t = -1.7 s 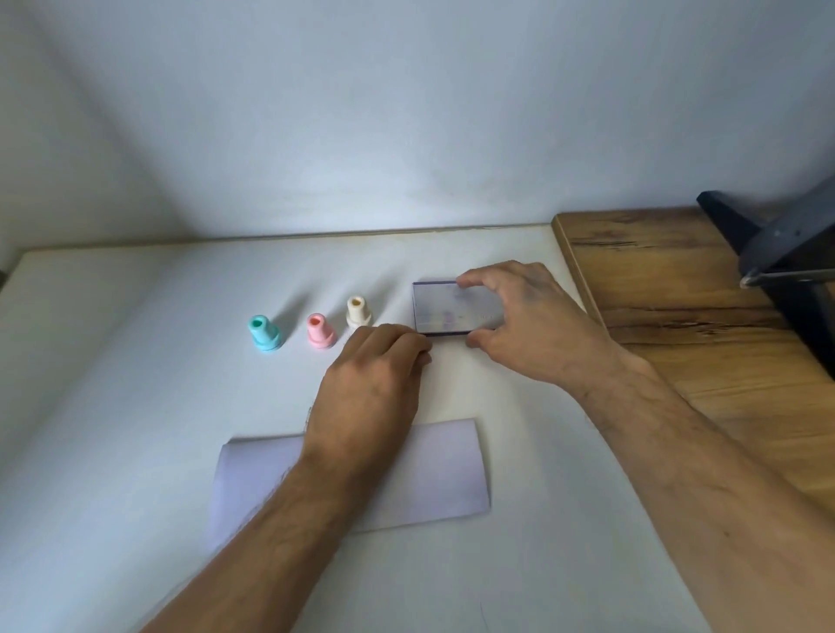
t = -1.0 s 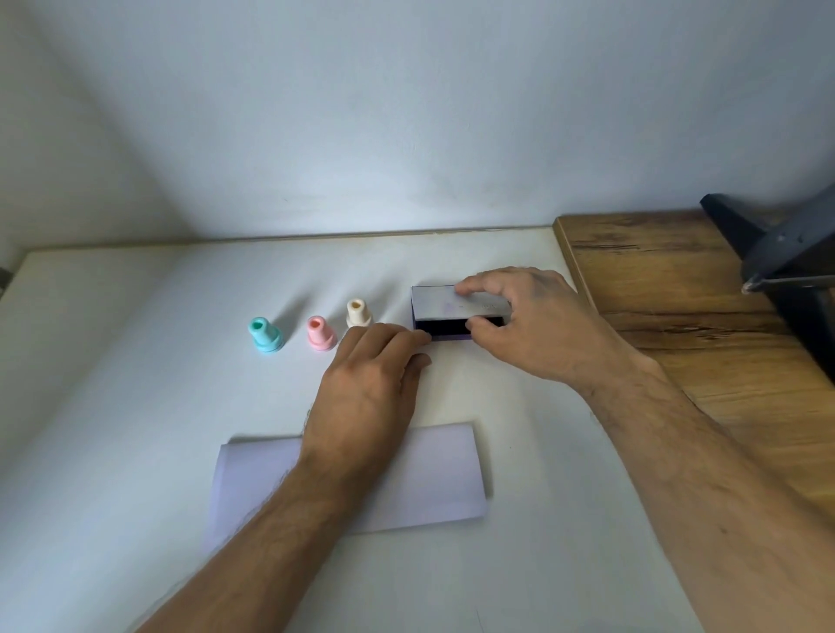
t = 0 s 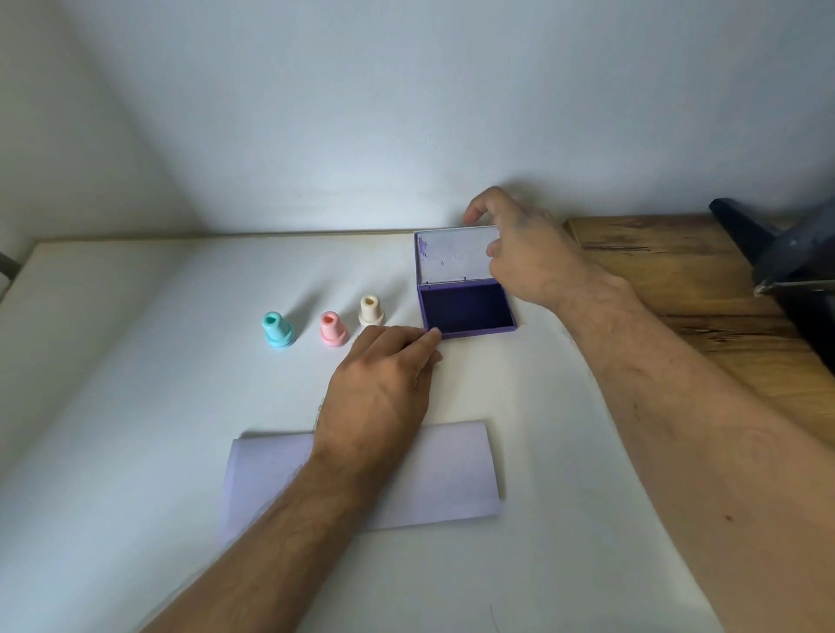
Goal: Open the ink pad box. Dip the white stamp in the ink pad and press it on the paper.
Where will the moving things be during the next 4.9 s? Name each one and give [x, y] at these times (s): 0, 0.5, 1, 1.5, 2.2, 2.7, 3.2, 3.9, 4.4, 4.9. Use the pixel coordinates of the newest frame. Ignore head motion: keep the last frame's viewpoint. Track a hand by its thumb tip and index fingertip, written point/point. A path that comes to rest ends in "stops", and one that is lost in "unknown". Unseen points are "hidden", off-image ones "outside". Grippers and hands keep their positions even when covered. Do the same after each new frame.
purple ink pad box with hinged lid: [463, 287] [465, 292] [430, 261] stops
white stamp: [370, 309] [370, 309] [370, 309] [370, 309] [367, 310] [374, 294] [359, 279] [357, 286] [360, 285] [375, 275]
white stamp cap: hidden hidden hidden hidden hidden [360, 303] [341, 286] [334, 287] [332, 291] [327, 279]
left hand: [425, 357]/[429, 334] [427, 357]/[431, 333] [425, 343]/[430, 323] [340, 356]/[348, 340] [320, 310]/[336, 316] [316, 302]/[332, 308] [348, 307]/[324, 254] [347, 303]/[325, 261] [353, 307]/[326, 263] [340, 295]/[327, 262]
right hand: [506, 252]/[469, 223] [495, 258]/[470, 226] [473, 249]/[462, 216] [387, 316]/[372, 280] [357, 302]/[361, 277] [362, 285]/[373, 269] [364, 275]/[348, 256] [365, 293]/[355, 272] [365, 293]/[353, 261] [388, 281]/[371, 258]

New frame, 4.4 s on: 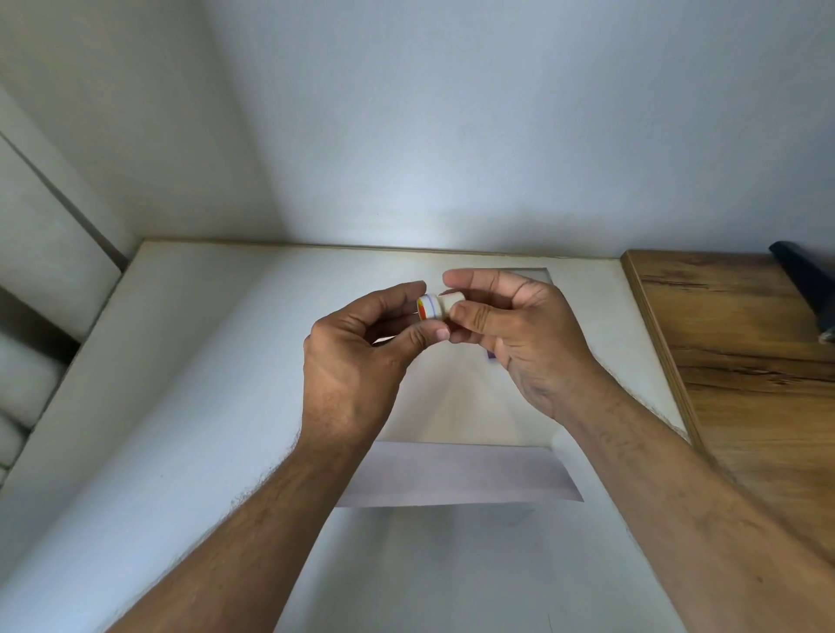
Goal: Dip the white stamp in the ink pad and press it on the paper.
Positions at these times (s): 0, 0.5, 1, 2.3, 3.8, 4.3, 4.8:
white stamp: [446, 304] [459, 295] [485, 280] [524, 293] [506, 323] stops
white stamp cap: [425, 308] [424, 297] [443, 297] [454, 360] stops
left hand: [446, 324]/[424, 283] [435, 313]/[425, 282] [450, 320]/[447, 290] [468, 375]/[459, 342] stops
right hand: [453, 312]/[445, 282] [472, 302]/[460, 281] [482, 291]/[482, 261] [543, 288]/[541, 277] [527, 312]/[510, 316] stops

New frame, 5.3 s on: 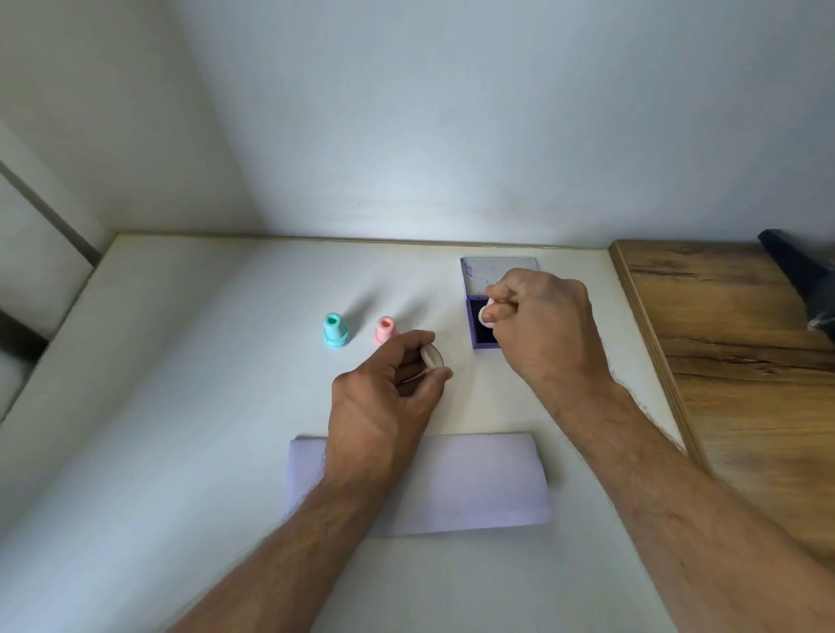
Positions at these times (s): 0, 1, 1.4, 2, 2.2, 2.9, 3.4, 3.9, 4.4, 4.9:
white stamp: [488, 315] [481, 304] [473, 378] [447, 384] [403, 389] [329, 432] [329, 443] [318, 446] [322, 442] [326, 437]
left hand: [445, 372]/[435, 338] [445, 382]/[428, 354] [400, 362]/[420, 338] [326, 478]/[326, 434] [317, 479]/[312, 445] [309, 479]/[312, 435] [312, 476]/[314, 435] [310, 478]/[310, 437] stops
right hand: [503, 307]/[491, 298] [489, 296]/[495, 285] [486, 382]/[492, 369] [461, 386]/[467, 372] [418, 384]/[421, 370] [338, 420]/[337, 401] [316, 443]/[326, 417] [316, 436]/[317, 431] [299, 438]/[315, 428] [299, 438]/[316, 435]

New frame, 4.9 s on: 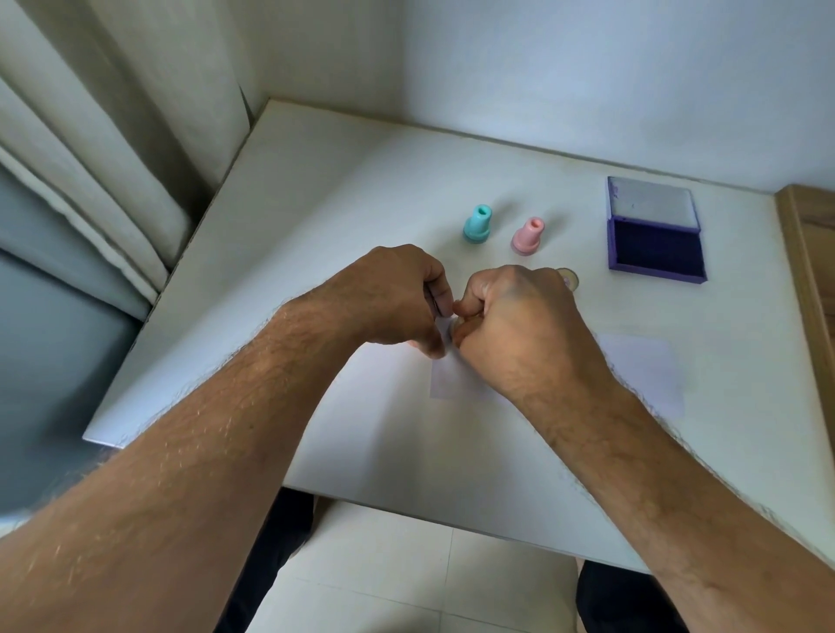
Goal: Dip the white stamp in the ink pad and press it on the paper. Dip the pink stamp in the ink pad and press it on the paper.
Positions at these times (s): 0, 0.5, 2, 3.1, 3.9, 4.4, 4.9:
white stamp: [477, 314] [485, 309] [660, 274] [620, 220] [619, 226] [603, 226] [601, 216]
white stamp cap: [568, 278] hidden [576, 281] [604, 190] [599, 214] [587, 216] [585, 214]
left hand: [443, 352]/[448, 316] [447, 355]/[449, 316] [579, 273]/[570, 256] [600, 199]/[589, 201] [588, 228]/[599, 204] [577, 231]/[582, 207] [563, 217]/[557, 167]
right hand: [448, 311]/[461, 312] [497, 304]/[494, 285] [667, 284]/[674, 263] [609, 247]/[635, 217] [606, 243]/[631, 217] [606, 235]/[612, 211] [612, 218]/[617, 194]

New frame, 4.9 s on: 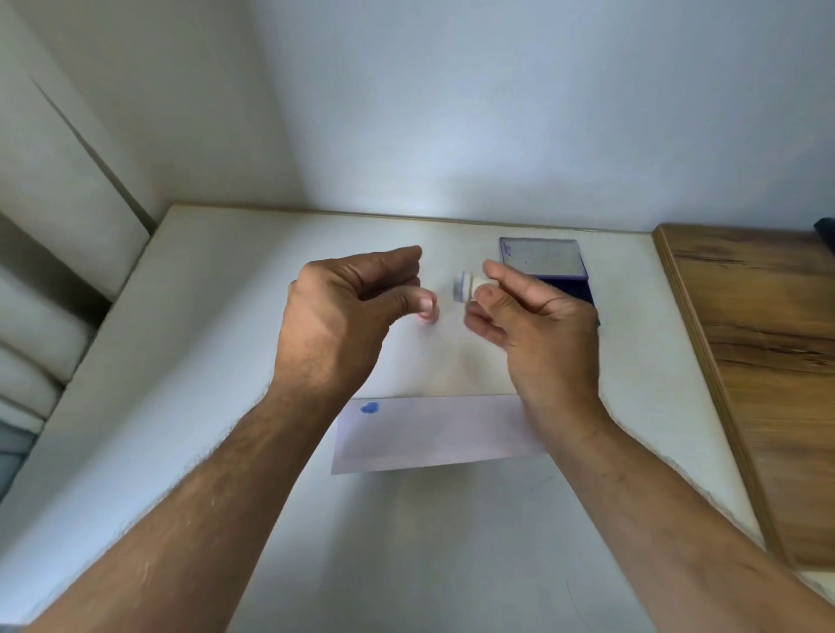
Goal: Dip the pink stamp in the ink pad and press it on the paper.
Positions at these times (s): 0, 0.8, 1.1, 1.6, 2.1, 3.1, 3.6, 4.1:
white stamp: [475, 287] [472, 306] stops
pink stamp: [429, 313] [429, 313] [429, 313] [423, 323] [445, 288] [452, 290] [473, 277] [483, 264]
pink stamp cap: hidden hidden hidden hidden [430, 289] [431, 289] [423, 272] [435, 277]
left hand: [432, 297]/[420, 252] [399, 289]/[407, 266] [402, 289]/[410, 268] [394, 291]/[402, 268] [439, 308]/[421, 262] [447, 311]/[439, 269] [432, 295]/[432, 259] [442, 297]/[443, 258]
right hand: [485, 289]/[488, 264] [467, 302]/[478, 277] [449, 301]/[455, 271] [433, 324]/[421, 309] [461, 290]/[461, 274] [461, 301]/[455, 275] [476, 284]/[469, 262] [491, 272]/[468, 264]

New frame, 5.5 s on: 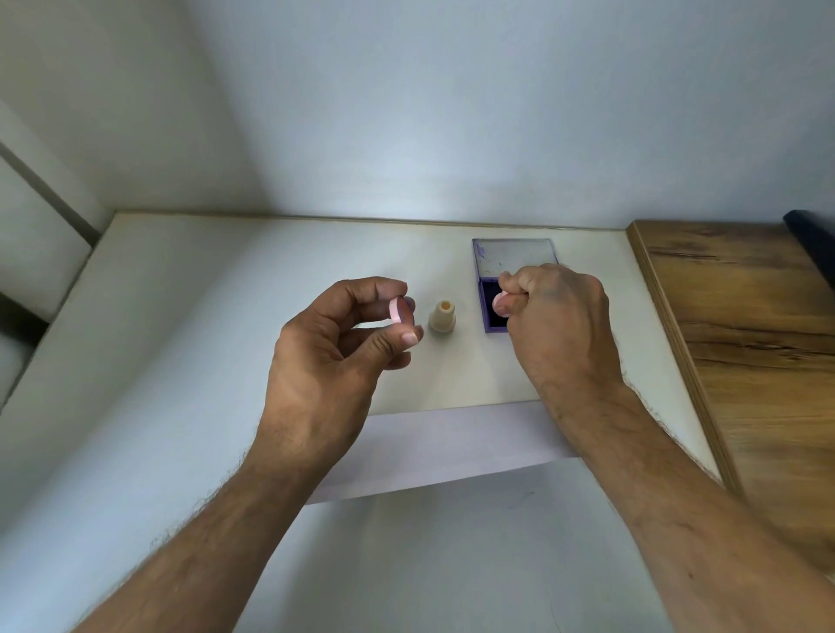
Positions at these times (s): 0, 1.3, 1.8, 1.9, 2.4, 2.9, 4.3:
pink stamp: [502, 304] [502, 304] [495, 287] [458, 328] [408, 365] [374, 425] [367, 429]
pink stamp cap: [401, 312] [389, 327] [302, 339] [301, 361] [313, 394] stops
left hand: [410, 329]/[406, 291] [406, 350]/[398, 315] [324, 357]/[321, 315] [320, 380]/[324, 346] [322, 418]/[333, 407] [321, 408]/[328, 403] [327, 409]/[332, 404]
right hand: [517, 297]/[500, 284] [523, 291]/[501, 286] [505, 281]/[506, 263] [471, 328]/[468, 307] [421, 356]/[400, 349] [365, 420]/[367, 387] [359, 419]/[365, 415]

